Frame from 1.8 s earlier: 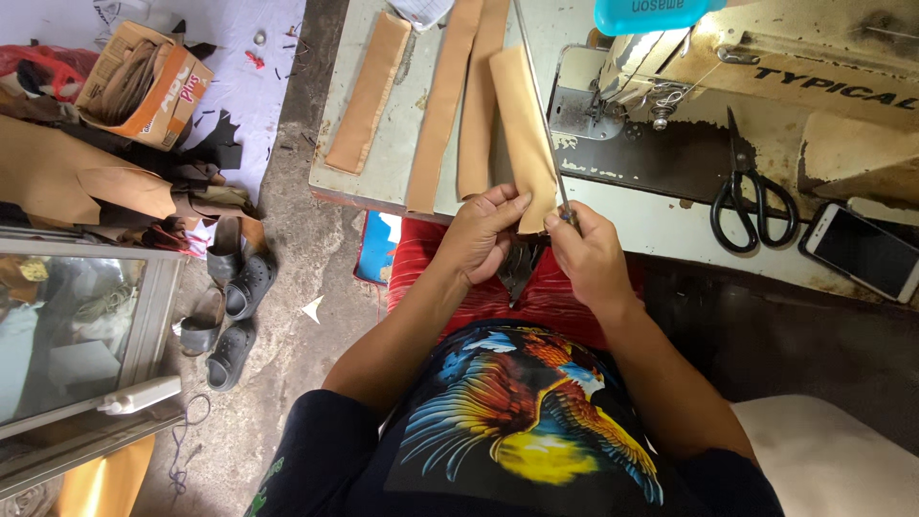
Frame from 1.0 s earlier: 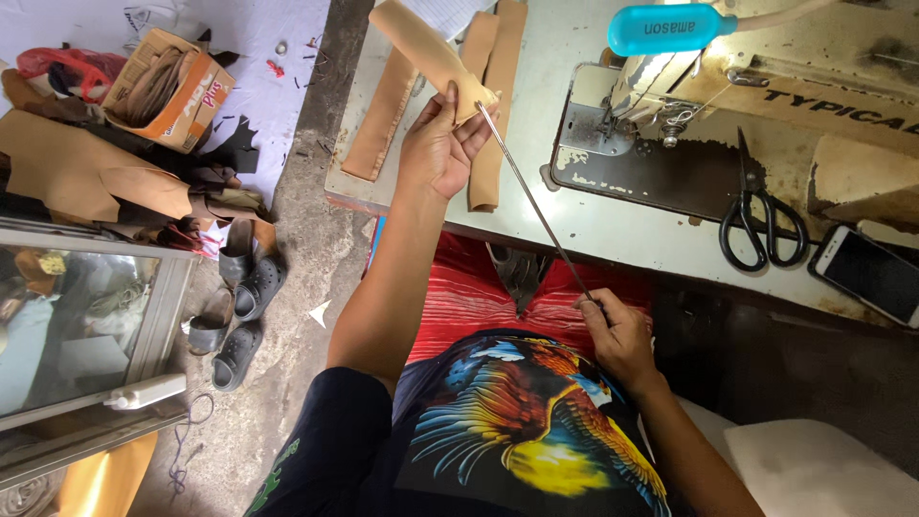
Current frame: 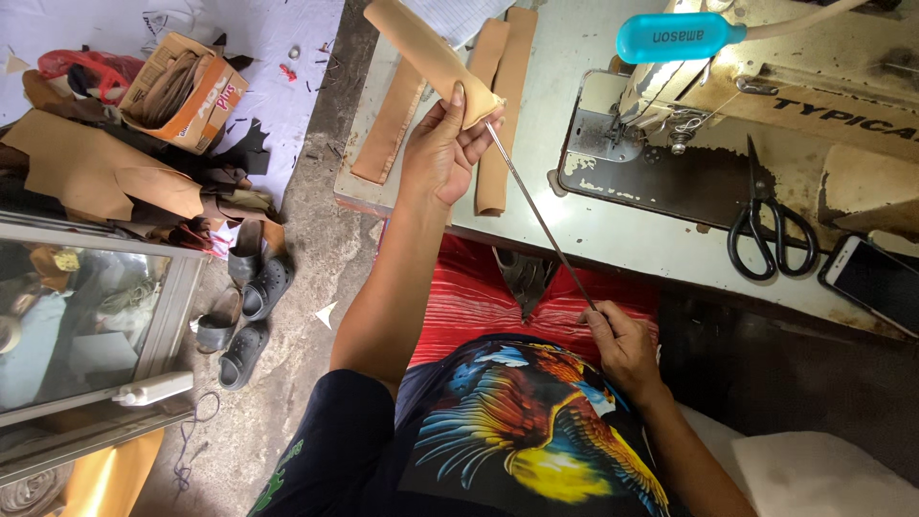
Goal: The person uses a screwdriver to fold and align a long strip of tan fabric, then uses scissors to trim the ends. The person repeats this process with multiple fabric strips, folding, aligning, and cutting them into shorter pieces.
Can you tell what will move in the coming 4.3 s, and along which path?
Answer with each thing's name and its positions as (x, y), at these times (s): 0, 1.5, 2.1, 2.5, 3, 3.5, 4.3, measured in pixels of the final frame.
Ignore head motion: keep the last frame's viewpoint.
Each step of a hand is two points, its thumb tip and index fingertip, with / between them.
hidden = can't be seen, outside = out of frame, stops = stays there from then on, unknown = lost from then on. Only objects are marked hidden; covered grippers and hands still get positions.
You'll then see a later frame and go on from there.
tan fabric strip: (434, 60) (497, 111) (480, 115) (533, 133) (527, 150) (500, 124) (530, 157)
long screwdriver: (546, 227) (541, 248) (552, 291) (549, 286) (540, 287) (524, 283) (533, 286)
left hand: (459, 91)/(472, 88) (519, 138)/(519, 141) (535, 190)/(531, 183) (542, 182)/(533, 177) (531, 178)/(525, 184) (505, 170)/(513, 161) (531, 198)/(529, 178)
right hand: (591, 313)/(579, 322) (563, 331)/(546, 326) (553, 189)/(556, 184) (548, 193)/(564, 185) (546, 176)/(541, 177) (514, 173)/(561, 199) (534, 170)/(512, 159)

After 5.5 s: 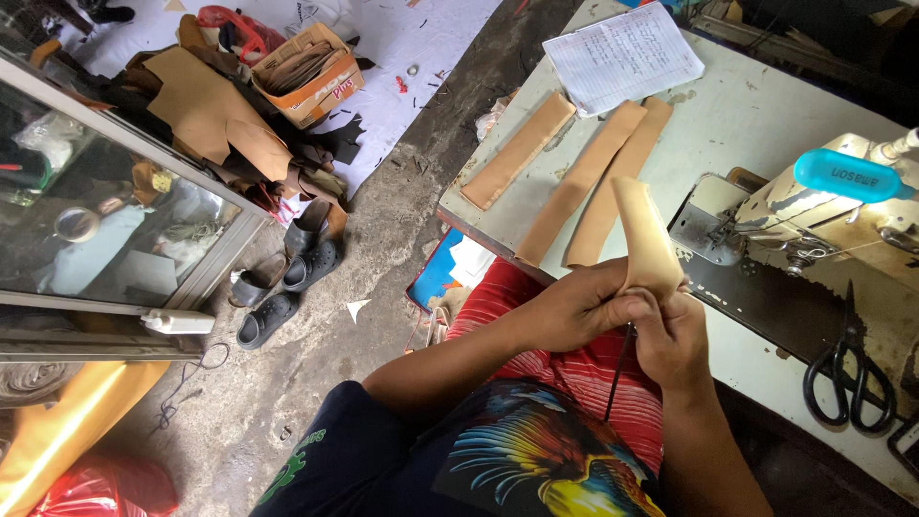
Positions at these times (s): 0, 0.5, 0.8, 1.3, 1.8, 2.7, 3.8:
tan fabric strip: (649, 240) (722, 190) (677, 216) (685, 213) (766, 230) (680, 276) (654, 311)
long screwdriver: (619, 368) (625, 366) (617, 360) (616, 371) (640, 369) (623, 389) (623, 401)
left hand: (641, 304)/(656, 299) (655, 273)/(657, 276) (629, 268)/(635, 278) (628, 286)/(631, 302) (598, 271)/(598, 279) (645, 284)/(659, 277) (656, 298)/(653, 298)
right hand: (629, 297)/(624, 324) (636, 288)/(652, 332) (633, 282)/(627, 318) (634, 296)/(605, 320) (671, 294)/(642, 287) (630, 330)/(611, 342) (627, 344)/(601, 349)

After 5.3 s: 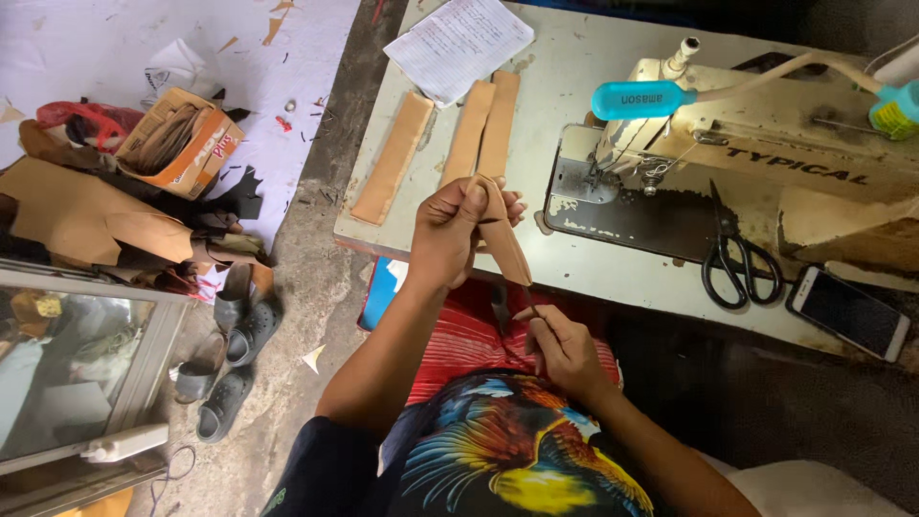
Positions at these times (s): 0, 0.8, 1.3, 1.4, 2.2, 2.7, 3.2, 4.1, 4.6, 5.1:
tan fabric strip: (500, 233) (519, 230) (534, 227) (535, 225) (537, 223) (527, 226) (524, 226) (520, 247) (521, 247) (536, 237)
long screwdriver: (528, 299) (541, 294) (550, 292) (550, 287) (548, 297) (548, 299) (546, 300) (546, 312) (544, 307) (558, 317)
left hand: (481, 188)/(499, 184) (509, 183)/(523, 187) (520, 178)/(528, 188) (519, 178)/(525, 185) (521, 176)/(519, 190) (506, 184)/(517, 167) (514, 175)/(525, 170) (509, 206)/(526, 200) (496, 200)/(514, 203) (541, 197)/(541, 203)
right hand: (536, 320)/(518, 320) (544, 310)/(526, 316) (556, 308)/(536, 316) (556, 313)/(538, 320) (560, 320)/(542, 331) (555, 316)/(538, 328) (553, 318)/(536, 328) (553, 325)/(534, 339) (545, 322)/(529, 337) (563, 281)/(545, 256)

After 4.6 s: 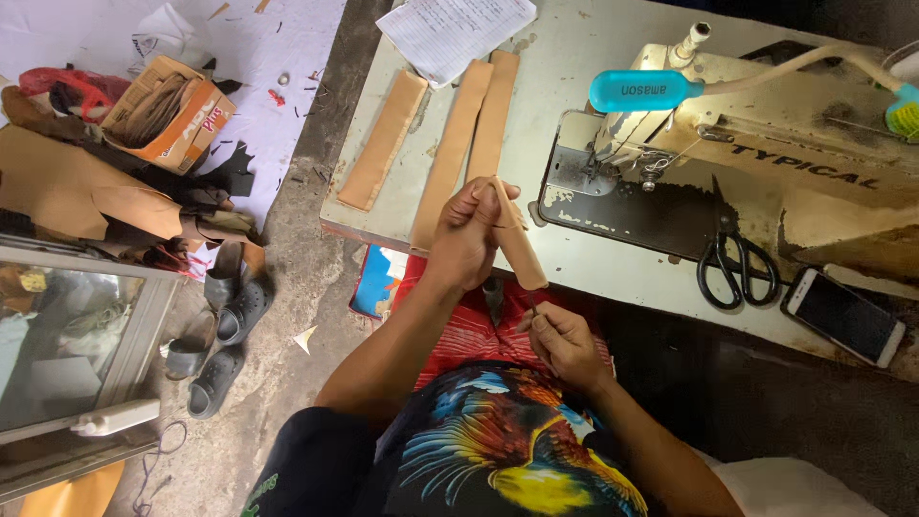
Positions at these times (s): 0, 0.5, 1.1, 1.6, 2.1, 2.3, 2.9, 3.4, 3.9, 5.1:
tan fabric strip: (514, 240) (530, 230) (530, 256) (537, 256) (535, 248) (536, 252) (533, 242) (519, 173) (517, 177) (517, 192)
long screwdriver: (536, 300) (549, 313) (536, 328) (545, 335) (543, 335) (542, 337) (536, 321) (531, 308) (526, 311) (530, 323)
left hand: (489, 190)/(508, 193) (536, 189)/(536, 195) (541, 194)/(544, 196) (539, 208)/(551, 196) (546, 228)/(548, 244) (547, 230)/(549, 246) (551, 216)/(550, 234) (527, 195)/(531, 181) (525, 194)/(520, 197) (532, 202)/(524, 207)
right hand: (537, 316)/(519, 331) (556, 277)/(539, 249) (528, 296)/(514, 318) (539, 309)/(524, 323) (528, 281)/(517, 303) (530, 294)/(518, 320) (539, 320)/(530, 339) (552, 249)/(486, 265) (528, 268)/(535, 304) (516, 334)/(511, 346)

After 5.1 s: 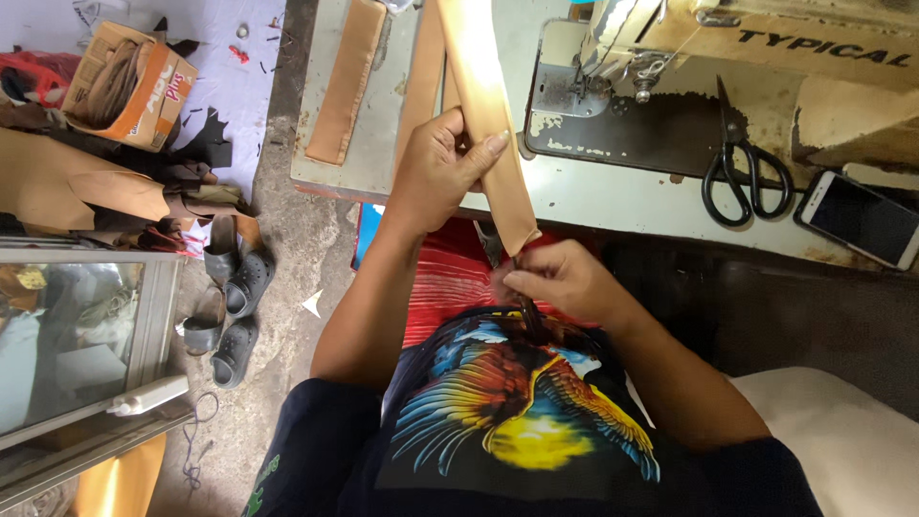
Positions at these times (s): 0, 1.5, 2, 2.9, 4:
tan fabric strip: (488, 122) (359, 89) (459, 120) (488, 152) (500, 149)
long screwdriver: (517, 267) (542, 141) (557, 127) stops
left hand: (505, 132)/(498, 139) (365, 88)/(362, 81) (473, 123)/(473, 112) (449, 127)/(453, 120) (476, 110)/(482, 92)
right hand: (505, 280)/(500, 292) (603, 185)/(604, 174) (529, 164)/(526, 157) (515, 161)/(510, 165) (543, 197)/(526, 206)

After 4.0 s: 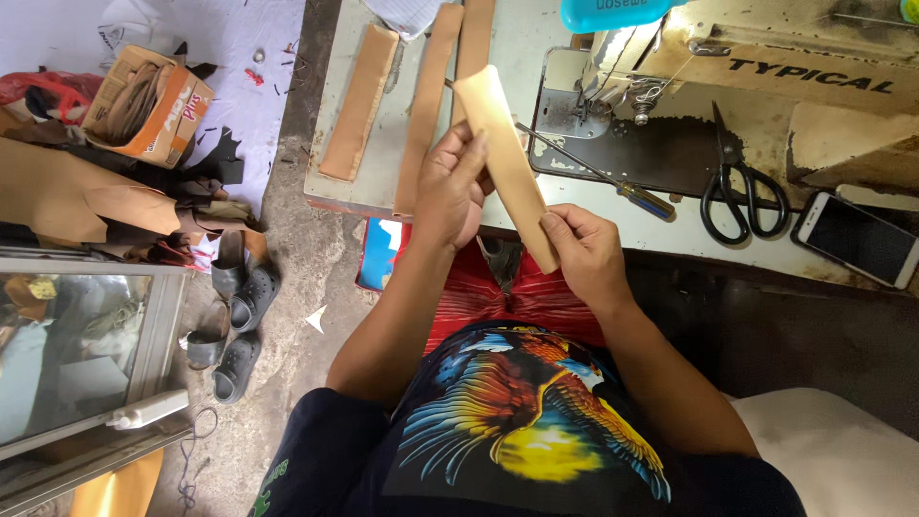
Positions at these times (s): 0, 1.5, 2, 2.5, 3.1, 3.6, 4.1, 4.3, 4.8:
tan fabric strip: (508, 169) (461, 213) (489, 215) (487, 217) (477, 218) (477, 240) (483, 248) (482, 254) (501, 230)
black scissors: (735, 181) (730, 205) (578, 237) (553, 229) (552, 231) (552, 233) (558, 241) (556, 240) (600, 241)
left hand: (487, 133)/(492, 117) (466, 180)/(474, 181) (498, 195)/(507, 190) (500, 209)/(508, 209) (487, 197)/(494, 195) (497, 210)/(499, 214) (509, 215)/(512, 220) (517, 224)/(520, 226) (520, 225)/(519, 231)
right hand: (549, 216)/(532, 223) (743, 255)/(758, 213) (558, 271)/(591, 249) (535, 261)/(575, 230) (539, 255)/(587, 243) (543, 251)/(581, 245) (549, 262)/(587, 259) (545, 257)/(580, 252) (570, 256)/(612, 264)

